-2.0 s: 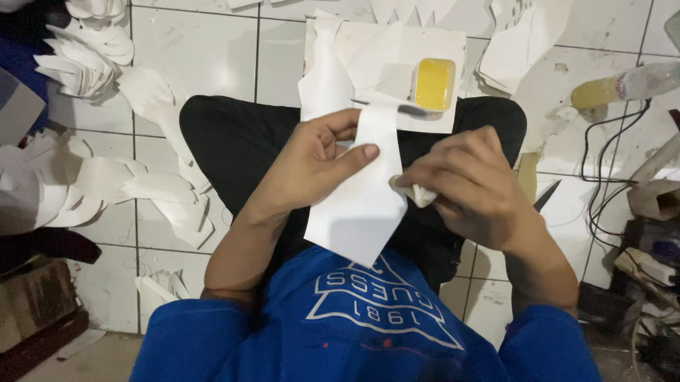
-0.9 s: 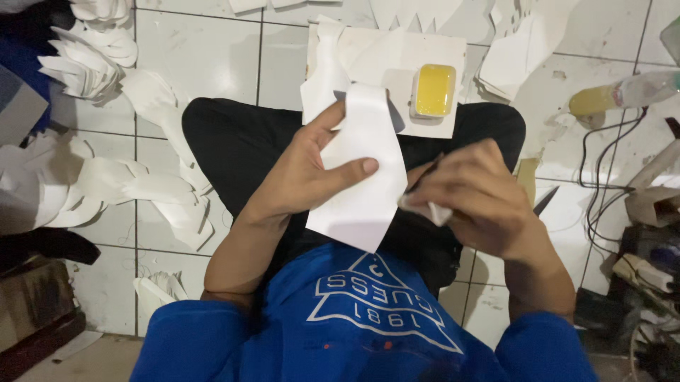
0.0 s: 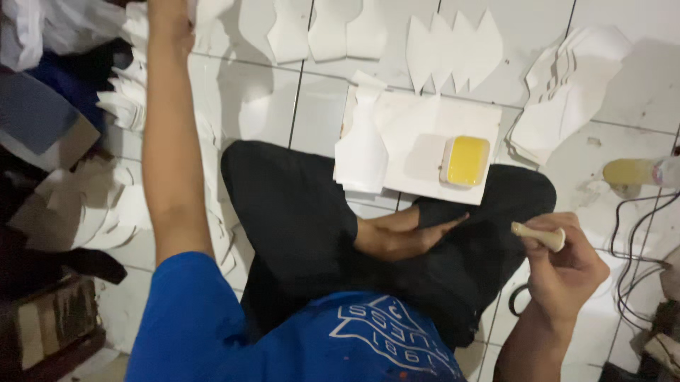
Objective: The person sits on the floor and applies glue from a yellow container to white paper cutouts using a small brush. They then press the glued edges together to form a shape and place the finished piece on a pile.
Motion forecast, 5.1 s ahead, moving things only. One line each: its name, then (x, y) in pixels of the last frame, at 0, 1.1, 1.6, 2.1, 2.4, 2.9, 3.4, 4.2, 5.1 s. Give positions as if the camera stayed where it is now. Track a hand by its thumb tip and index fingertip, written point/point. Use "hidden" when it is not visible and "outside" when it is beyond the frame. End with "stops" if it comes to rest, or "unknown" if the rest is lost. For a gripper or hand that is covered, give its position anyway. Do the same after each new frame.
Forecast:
small glue brush: (539, 236) (478, 153) (471, 153) (494, 169) (506, 172) (495, 169) hidden hidden hidden
leaf-shaped white cutout: (421, 55) (421, 55) (421, 55) (421, 55) (421, 55) (421, 55) (421, 55) (421, 55) (450, 24)
right hand: (529, 235)/(531, 234) (476, 157)/(476, 151) (474, 158)/(474, 152) (488, 170)/(495, 164) (500, 172)/(506, 169) (489, 176)/(500, 169) (493, 178)/(493, 169) (562, 168)/(572, 170) (597, 156)/(589, 146)

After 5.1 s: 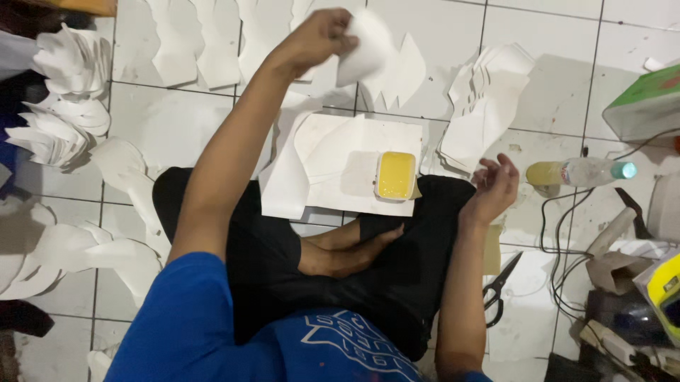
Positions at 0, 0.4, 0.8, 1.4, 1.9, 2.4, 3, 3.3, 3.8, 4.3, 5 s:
leaf-shaped white cutout: (364, 48) (451, 160) (523, 227) (520, 238) (425, 251) (399, 289) (404, 294) (403, 300) (393, 307) (359, 315) (342, 322)
long curved white cutout: (302, 19) (302, 19) (304, 17) (305, 34) (292, 269) (295, 330) (300, 325) (305, 314) (307, 318) (303, 308) (318, 306)
left hand: (357, 46)/(360, 34) (436, 149)/(448, 113) (304, 42)/(295, 26) (284, 23)/outside (296, 251)/(310, 227) (305, 327)/(328, 313) (311, 330)/(345, 299) (317, 330)/(349, 298) (331, 326)/(350, 292) (317, 329)/(316, 301) (321, 341)/(315, 303)
right hand: (505, 164)/(499, 155) (439, 162)/(443, 141) (532, 213)/(529, 212) (520, 237)/(514, 233) (405, 269)/(420, 253) (362, 305)/(391, 289) (367, 302)/(398, 300) (365, 303)/(399, 295) (355, 309)/(384, 312) (345, 321)/(349, 314) (338, 321)/(341, 322)

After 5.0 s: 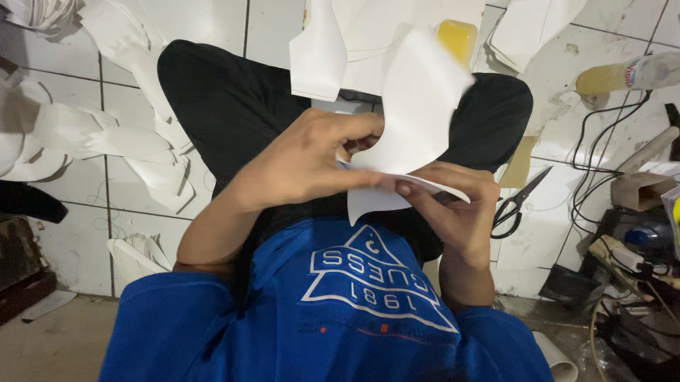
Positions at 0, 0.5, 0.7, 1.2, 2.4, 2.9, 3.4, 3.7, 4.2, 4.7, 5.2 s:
leaf-shaped white cutout: (395, 189) (383, 189) (386, 185) (392, 180) (388, 174) (407, 157) (428, 129) (429, 127) (419, 103) (409, 102) (409, 86)
long curved white cutout: (416, 117) (419, 120) (418, 121) (411, 125) (405, 115) (403, 87) (384, 146) (386, 129) (380, 135) (377, 134) (378, 120)
left hand: (389, 188)/(381, 151) (389, 175)/(383, 155) (391, 182)/(391, 150) (398, 171)/(383, 160) (406, 156)/(387, 139) (394, 123)/(378, 136) (385, 120)/(378, 150) (401, 136)/(374, 152) (392, 115)/(366, 125) (379, 97)/(368, 108) (382, 102)/(372, 115)
right hand: (396, 181)/(399, 184) (399, 182)/(406, 186) (405, 178)/(410, 178) (409, 172)/(413, 185) (426, 140)/(423, 148) (393, 131)/(409, 104) (404, 135)/(405, 100) (410, 141)/(428, 88) (412, 152)/(437, 103) (413, 158)/(424, 120) (407, 166)/(412, 134)

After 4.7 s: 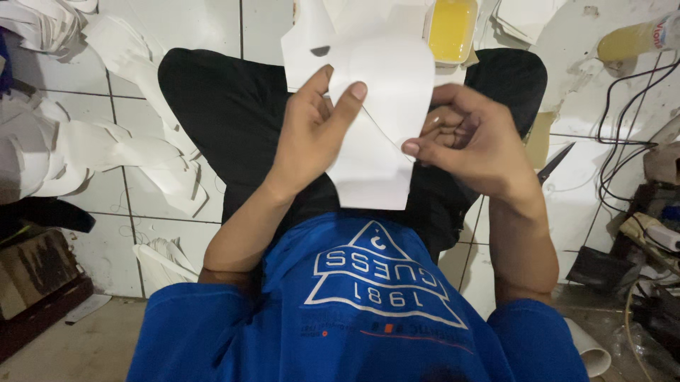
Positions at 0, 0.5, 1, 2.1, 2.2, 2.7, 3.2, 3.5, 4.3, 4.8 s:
leaf-shaped white cutout: (397, 90) (396, 73) (417, 130) (424, 141) (419, 138) (400, 161) (394, 92) (383, 79) (386, 155) (390, 153)
long curved white cutout: (367, 127) (366, 112) (404, 84) (447, 82) (449, 77) (436, 83) (373, 153) (361, 135) (423, 78) (409, 87)
left hand: (363, 89)/(354, 101) (365, 94)/(358, 108) (388, 135)/(377, 139) (391, 146)/(380, 140) (387, 140)/(379, 136) (373, 140)/(356, 141) (377, 115)/(360, 122) (383, 107)/(369, 97) (384, 147)/(376, 141) (372, 149)/(353, 149)
right hand: (408, 149)/(417, 108) (402, 158)/(406, 123) (385, 149)/(397, 122) (405, 140)/(412, 117) (417, 134)/(421, 116) (474, 105)/(465, 108) (387, 130)/(404, 113) (398, 130)/(408, 130) (406, 138)/(413, 132) (442, 124)/(443, 124)

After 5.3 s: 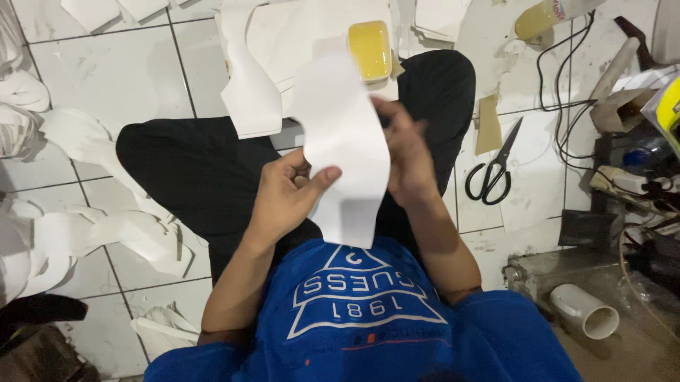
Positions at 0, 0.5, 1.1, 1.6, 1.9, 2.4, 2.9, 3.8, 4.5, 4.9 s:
leaf-shaped white cutout: (356, 154) (406, 114) outside outside outside outside outside outside hidden hidden
long curved white cutout: (335, 143) (388, 129) outside stops
leaf-shaped white cutout: hidden hidden outside outside outside outside outside (431, 92) (383, 180) (387, 186)
long curved white cutout: hidden hidden outside outside outside outside outside (209, 61) (295, 166) (309, 176)
left hand: (340, 176)/(329, 175) (323, 133)/(334, 134) (259, 85)/(260, 87) outside outside outside outside (185, 25)/outside (296, 203)/(312, 173) (302, 220)/(321, 194)
right hand: (407, 136)/(372, 106) (395, 128)/(425, 75) (459, 26)/(476, 19) (466, 6)/outside (461, 7)/(464, 2) outside outside (433, 114)/(434, 116) (369, 194)/(394, 172) (357, 202)/(388, 188)

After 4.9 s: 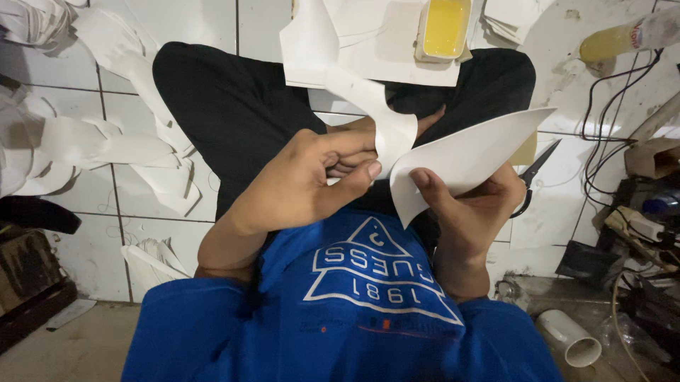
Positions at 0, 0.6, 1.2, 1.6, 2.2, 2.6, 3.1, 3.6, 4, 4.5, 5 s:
leaf-shaped white cutout: (464, 157) (460, 168) (442, 180) (407, 189) (384, 195) (373, 189) (379, 183) (383, 183) (384, 183) (428, 158) (436, 106)
long curved white cutout: (389, 125) (389, 127) (399, 114) (402, 118) (415, 115) (411, 116) (405, 116) (400, 122) (398, 130) (424, 83) (381, 97)
left hand: (374, 168)/(397, 146) (376, 173)/(402, 155) (386, 173)/(389, 162) (380, 183)/(374, 156) (384, 176)/(365, 159) (384, 172)/(366, 160) (391, 164)/(385, 152) (387, 168)/(377, 151) (390, 167)/(382, 148) (380, 148)/(375, 147) (385, 111)/(374, 131)
right hand: (416, 169)/(451, 163) (412, 174)/(453, 172) (411, 178)/(422, 170) (397, 182)/(401, 179) (389, 186)/(397, 194) (394, 185)/(399, 186) (395, 179)/(404, 183) (399, 171)/(406, 175) (404, 162)/(411, 166) (467, 98)/(447, 113) (406, 107)/(408, 78)

